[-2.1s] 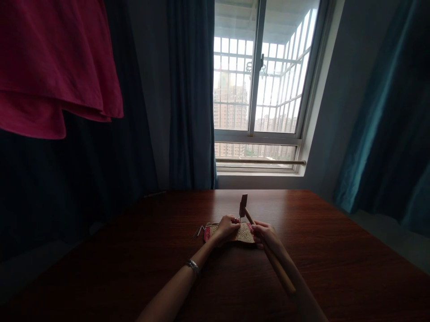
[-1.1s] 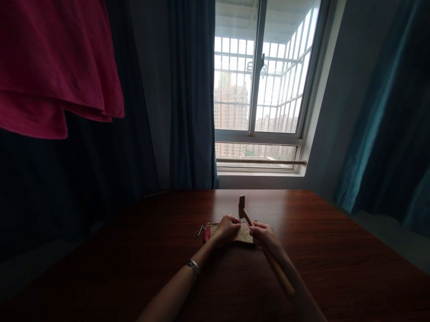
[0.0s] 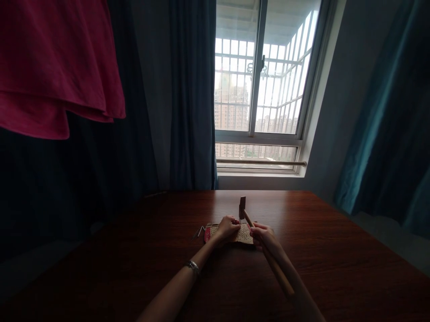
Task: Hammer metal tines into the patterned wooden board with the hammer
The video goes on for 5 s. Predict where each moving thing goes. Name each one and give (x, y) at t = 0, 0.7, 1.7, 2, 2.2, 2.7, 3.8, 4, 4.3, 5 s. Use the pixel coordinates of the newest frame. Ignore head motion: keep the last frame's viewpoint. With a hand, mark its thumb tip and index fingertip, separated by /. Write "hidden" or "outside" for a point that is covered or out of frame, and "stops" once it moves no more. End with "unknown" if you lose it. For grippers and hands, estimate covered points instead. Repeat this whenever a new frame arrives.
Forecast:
hammer with wooden handle: (258, 234) (262, 230) (272, 231) (271, 231) (271, 231) (270, 232) (261, 233) (257, 232) (254, 232) (254, 230)
left hand: (240, 225)/(240, 225) (240, 225)/(240, 225) (232, 225)/(235, 216) (235, 226)/(236, 220) (236, 226)/(237, 221) (237, 226)/(238, 223) stops
right hand: (251, 228)/(250, 226) (255, 221)/(254, 220) (266, 222)/(266, 223) (265, 223)/(266, 224) (265, 223)/(266, 224) (265, 224)/(264, 224) (254, 225)/(253, 226) (250, 223)/(249, 226) (248, 223)/(246, 225) (247, 223)/(244, 223)

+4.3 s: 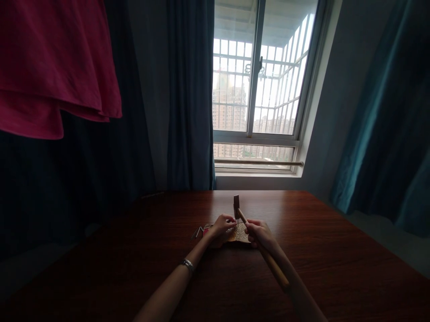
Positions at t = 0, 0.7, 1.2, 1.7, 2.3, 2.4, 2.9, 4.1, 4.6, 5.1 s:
hammer with wooden handle: (252, 232) (252, 230) (252, 231) (261, 230) (258, 230) (256, 235) (256, 233) (258, 236) (263, 234) (280, 234)
left hand: (237, 224)/(237, 223) (237, 224)/(236, 225) (237, 225)/(236, 224) (239, 225)/(238, 222) (240, 223)/(239, 223) (240, 223)/(239, 223) (239, 224)/(239, 224) (239, 224)/(238, 224) (239, 228)/(239, 220) (231, 230)/(231, 219)
right hand: (246, 223)/(245, 225) (245, 222)/(242, 222) (246, 222)/(243, 221) (255, 222)/(252, 221) (252, 223)/(249, 223) (251, 225)/(247, 224) (250, 223)/(249, 223) (251, 226)/(247, 223) (256, 228)/(254, 222) (276, 231)/(275, 222)

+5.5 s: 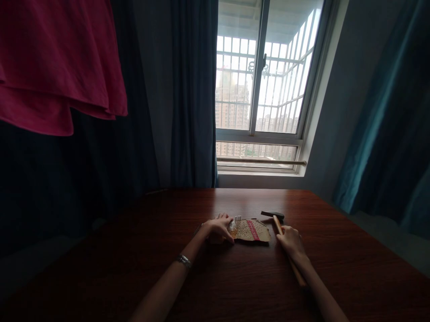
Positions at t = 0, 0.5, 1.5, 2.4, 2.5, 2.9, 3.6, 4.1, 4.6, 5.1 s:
hammer with wooden handle: (284, 239) (284, 238) (285, 238) (261, 228) (260, 229) (258, 228) (255, 231) (260, 228) (294, 240) (295, 246)
left hand: (232, 245)/(236, 220) (231, 245)/(235, 218) (237, 220)/(236, 217) (237, 221)/(238, 221) (238, 221)/(238, 221) (237, 221)/(238, 221) (237, 222)/(238, 222) (237, 221)/(238, 222) (227, 217)/(232, 209) (225, 217)/(231, 215)
right hand: (280, 234)/(279, 229) (281, 234)/(282, 235) (283, 235)/(282, 235) (255, 219)/(253, 222) (253, 218)/(251, 223) (251, 218)/(250, 224) (249, 220)/(247, 225) (255, 217)/(252, 220) (288, 236)/(286, 229) (291, 241)/(288, 239)

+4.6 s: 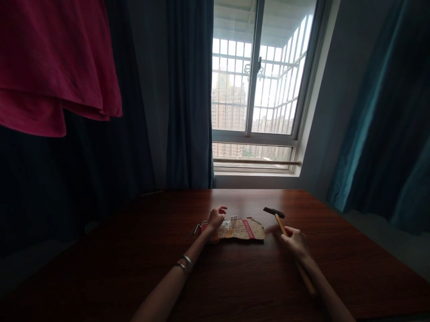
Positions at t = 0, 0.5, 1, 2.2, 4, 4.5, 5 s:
hammer with wooden handle: (288, 238) (289, 244) stops
left hand: (222, 217)/(227, 210) (221, 217)/(226, 215) (202, 214)/(205, 213) (189, 230)/(189, 230) (235, 228)/(235, 215) (236, 225)/(235, 220) (237, 224)/(234, 222)
right hand: (282, 234)/(280, 228) (285, 240)/(282, 237) (284, 241)/(283, 240) (295, 234)/(291, 230) (240, 213)/(239, 215) stops

